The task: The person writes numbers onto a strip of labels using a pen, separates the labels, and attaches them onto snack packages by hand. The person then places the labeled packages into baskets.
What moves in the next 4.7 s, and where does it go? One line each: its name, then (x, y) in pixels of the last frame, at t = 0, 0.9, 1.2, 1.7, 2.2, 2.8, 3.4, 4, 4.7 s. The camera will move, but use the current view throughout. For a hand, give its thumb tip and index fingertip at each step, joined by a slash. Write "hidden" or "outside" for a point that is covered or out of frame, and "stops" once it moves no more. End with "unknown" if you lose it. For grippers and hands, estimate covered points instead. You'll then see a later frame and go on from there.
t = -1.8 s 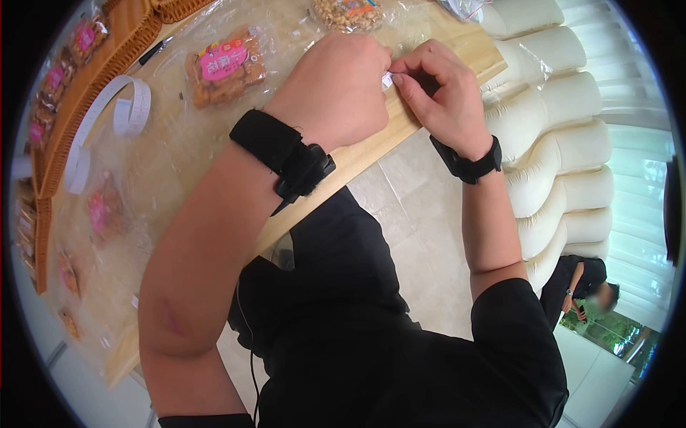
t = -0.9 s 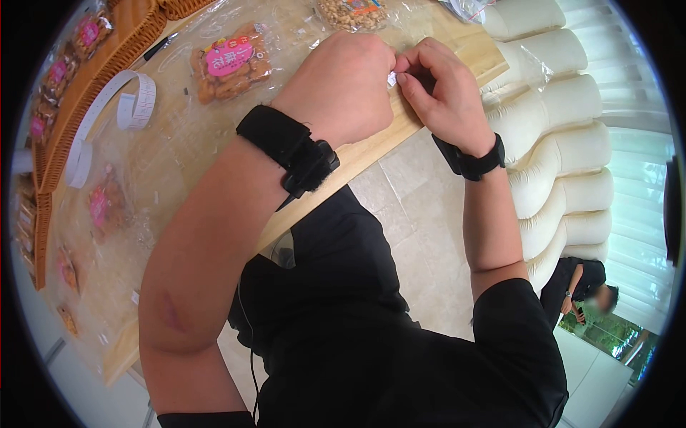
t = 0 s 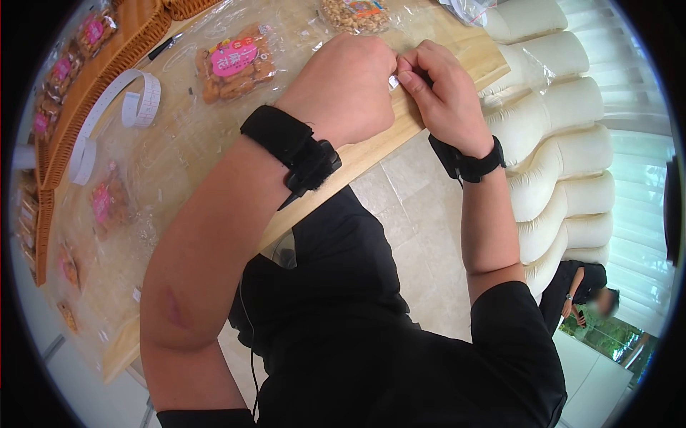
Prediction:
small white label: (393, 81) (407, 84) (419, 63) (425, 71) (269, 197) (243, 196) hidden hidden (241, 194)
left hand: (380, 90)/(390, 68) (383, 92)/(394, 54) (393, 89)/(383, 84) (238, 164)/(218, 162) (217, 220)/(221, 191) (228, 219)/(230, 186) (221, 225)/(224, 203) (225, 224)/(228, 194) (222, 227)/(230, 187)
right hand: (401, 72)/(406, 72) (417, 77)/(421, 77) (429, 60)/(426, 63) (435, 64)/(439, 59) (292, 216)/(277, 187) (253, 215)/(246, 189) (251, 212)/(239, 195) (253, 211)/(245, 183) (252, 209)/(244, 191)

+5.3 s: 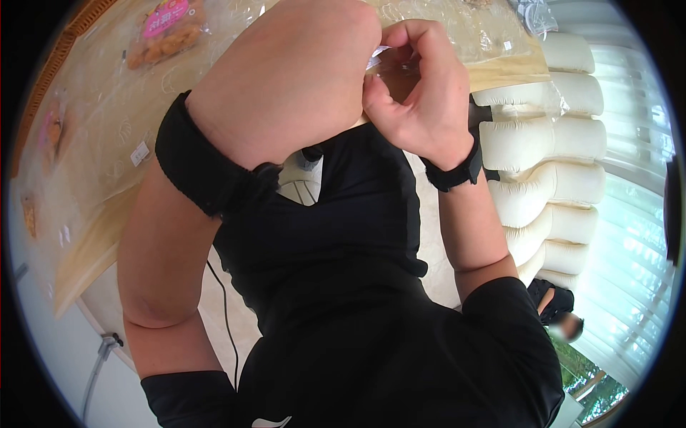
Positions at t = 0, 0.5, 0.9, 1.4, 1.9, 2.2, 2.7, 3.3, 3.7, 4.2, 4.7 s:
small white label: (381, 50) (379, 53) (377, 55) (383, 47) (376, 51) (372, 56) (378, 52) (373, 61) (373, 64) (378, 56) (378, 59)
left hand: (354, 71)/(375, 44) (355, 74)/(377, 45) (352, 73)/(374, 45) (350, 72)/(374, 34) (353, 76)/(348, 52) (353, 78)/(349, 56) (348, 73)/(351, 46) (351, 78)/(345, 59) (353, 75)/(345, 55) (343, 73)/(347, 49) (350, 73)/(337, 58)
right hand: (375, 76)/(393, 48) (375, 78)/(388, 49) (376, 77)/(388, 49) (380, 59)/(392, 38) (380, 50)/(382, 36) (380, 53)/(381, 40) (388, 52)/(392, 37) (384, 49)/(386, 44) (384, 54)/(385, 48) (388, 58)/(389, 42) (390, 57)/(389, 46)

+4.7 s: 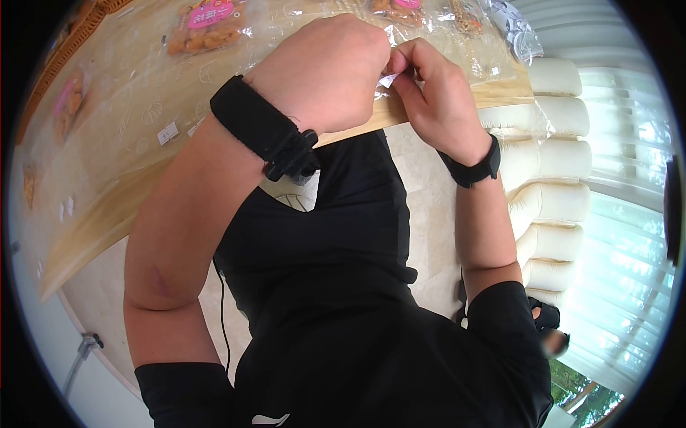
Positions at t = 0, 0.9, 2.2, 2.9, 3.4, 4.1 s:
small white label: (388, 79) (435, 63) (429, 56) (432, 67) (435, 72) (369, 50)
left hand: (365, 88)/(355, 75) (366, 77)/(385, 43) (416, 54)/(412, 50) (418, 62)/(422, 59) (422, 68)/(425, 66) (354, 46)/(345, 47)
right hand: (398, 78)/(398, 69) (429, 84)/(437, 61) (432, 106)/(433, 59) (446, 111)/(433, 71) (451, 108)/(440, 81) (386, 92)/(386, 82)

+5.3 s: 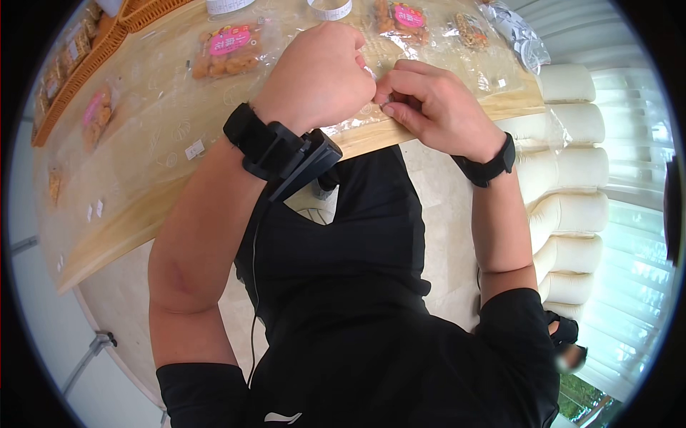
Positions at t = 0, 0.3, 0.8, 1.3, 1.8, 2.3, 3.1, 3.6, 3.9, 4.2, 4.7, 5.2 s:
small white label: (369, 72) (368, 72) (370, 74) (369, 73) hidden hidden (375, 76) (377, 76) (380, 76) (379, 78) (404, 51) (382, 22)
small white label: hidden hidden (386, 103) (385, 105) hidden hidden hidden (386, 82) hidden hidden hidden hidden
left hand: (358, 68)/(347, 71) (357, 70)/(348, 74) (353, 70)/(346, 72) (353, 71)/(344, 72) (349, 71)/(342, 73) (354, 70)/(345, 73) (356, 72)/(348, 70) (363, 77)/(353, 73) (368, 80)/(358, 76) (372, 75)/(355, 76) (389, 53)/(381, 52) (373, 24)/(368, 22)
right hand: (392, 105)/(386, 98) (391, 105)/(384, 98) (396, 112)/(392, 103) (396, 111)/(394, 101) (384, 100)/(382, 97) (393, 97)/(390, 96) (409, 94)/(411, 89) (392, 91)/(395, 79) (386, 85)/(387, 77) (392, 85)/(389, 72) (394, 87)/(386, 67) (392, 78)/(387, 53)

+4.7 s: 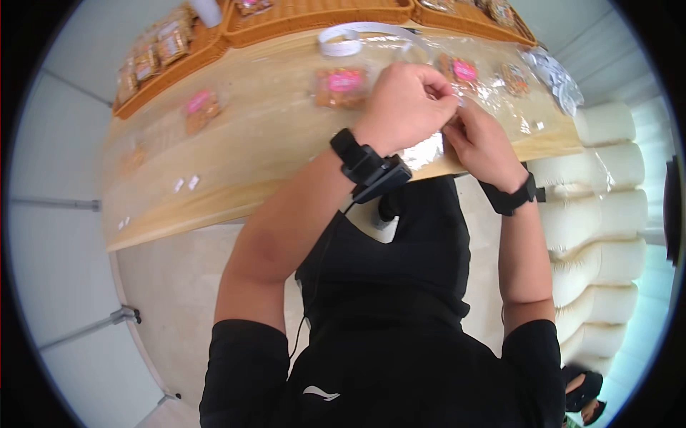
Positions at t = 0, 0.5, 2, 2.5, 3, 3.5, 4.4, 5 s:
small white label: (459, 101) (444, 79) hidden hidden (298, 153) stops
left hand: (448, 102)/(443, 101) (438, 80)/(434, 78) (285, 160)/(280, 159) (287, 167)/(283, 167) (289, 154)/(290, 155) stops
right hand: (452, 128)/(446, 113) (450, 121)/(447, 101) (384, 157)/(375, 117) (385, 132)/(373, 105) (324, 165)/(315, 159) (324, 166)/(312, 160) (324, 159)/(314, 156) (328, 157)/(319, 152)

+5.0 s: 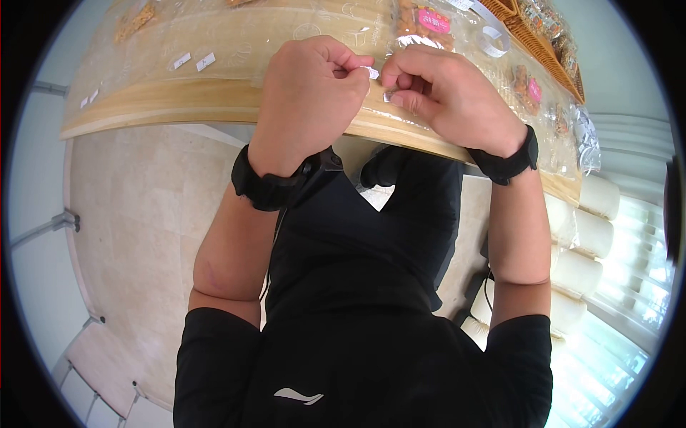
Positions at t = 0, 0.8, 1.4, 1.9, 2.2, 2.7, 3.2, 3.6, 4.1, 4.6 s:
small white label: (389, 96) (390, 98) (394, 98) (399, 96) (400, 94) (414, 88) (377, 78) hidden hidden hidden
right hand: (403, 97)/(398, 87) (397, 87)/(387, 82) (405, 93)/(393, 85) (413, 96)/(404, 87) (420, 97)/(412, 90) (423, 85)/(425, 83) (385, 86)/(394, 79) (385, 85)/(382, 71) (410, 95)/(411, 87) (412, 93)/(411, 92)

